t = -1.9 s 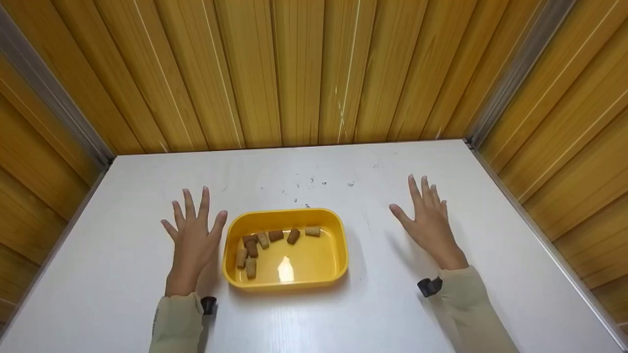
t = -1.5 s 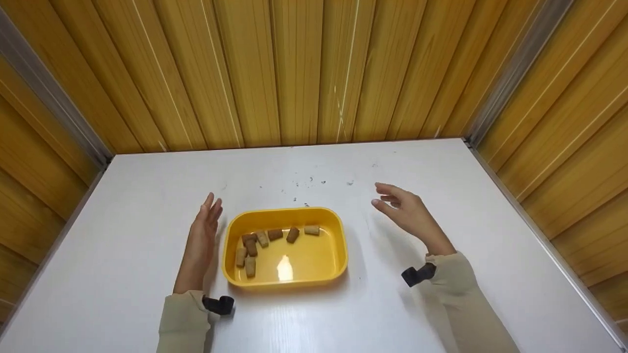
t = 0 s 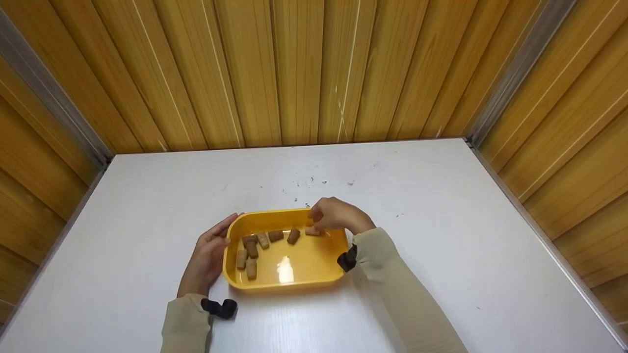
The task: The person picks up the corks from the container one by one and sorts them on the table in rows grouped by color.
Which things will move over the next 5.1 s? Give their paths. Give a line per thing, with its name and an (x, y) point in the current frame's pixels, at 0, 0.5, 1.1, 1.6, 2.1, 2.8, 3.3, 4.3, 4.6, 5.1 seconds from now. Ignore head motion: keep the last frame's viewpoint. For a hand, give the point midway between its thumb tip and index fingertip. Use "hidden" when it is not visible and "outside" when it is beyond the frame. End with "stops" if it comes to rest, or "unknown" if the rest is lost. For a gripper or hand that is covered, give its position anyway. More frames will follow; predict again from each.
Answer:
light tan cork: (313, 231) (310, 232) (302, 235) (301, 237) (303, 240) (305, 242) (305, 236) (319, 217) (327, 215) (345, 211)
right hand: (314, 229) (314, 237) (312, 241) (311, 242) (305, 243) (305, 246) (313, 239) (323, 216) (331, 210) (349, 206)

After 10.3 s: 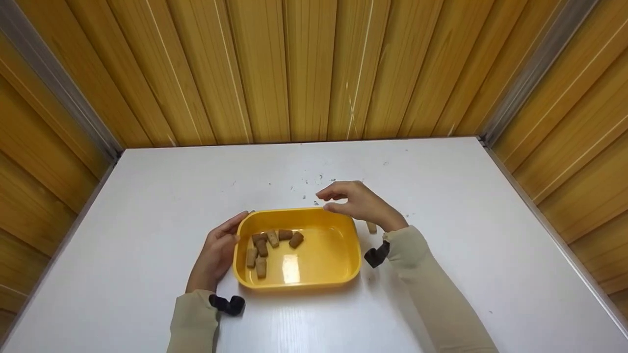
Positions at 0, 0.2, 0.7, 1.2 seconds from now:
right hand: (326, 206) (318, 207) (297, 220) (283, 232)

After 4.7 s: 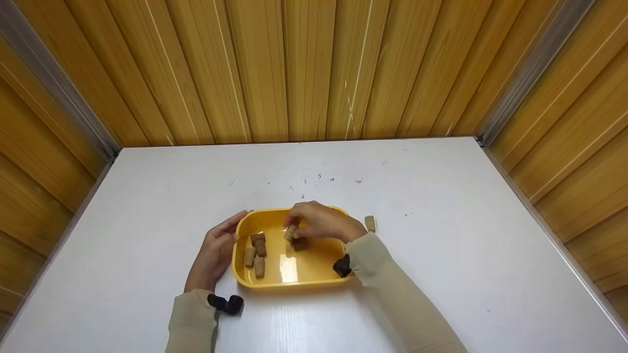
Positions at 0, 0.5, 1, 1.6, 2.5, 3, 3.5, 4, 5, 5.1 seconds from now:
light tan cork: (290, 232) (298, 220) (311, 209) (332, 201) (361, 208) (373, 212) (380, 220) (387, 224) stops
right hand: (296, 236) (300, 224) (311, 214) (332, 202) (365, 207) (376, 213) (385, 217) (392, 220) stops

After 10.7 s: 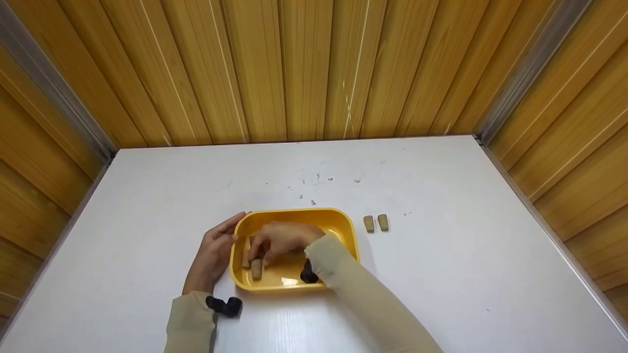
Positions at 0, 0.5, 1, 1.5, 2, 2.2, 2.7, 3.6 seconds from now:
light tan cork: (256, 269) (259, 272) (256, 274) (255, 274) (259, 273) (261, 270) (265, 263) (280, 244)
right hand: (260, 268) (260, 272) (262, 273) (261, 275) (261, 272) (265, 270) (270, 261) (284, 241)

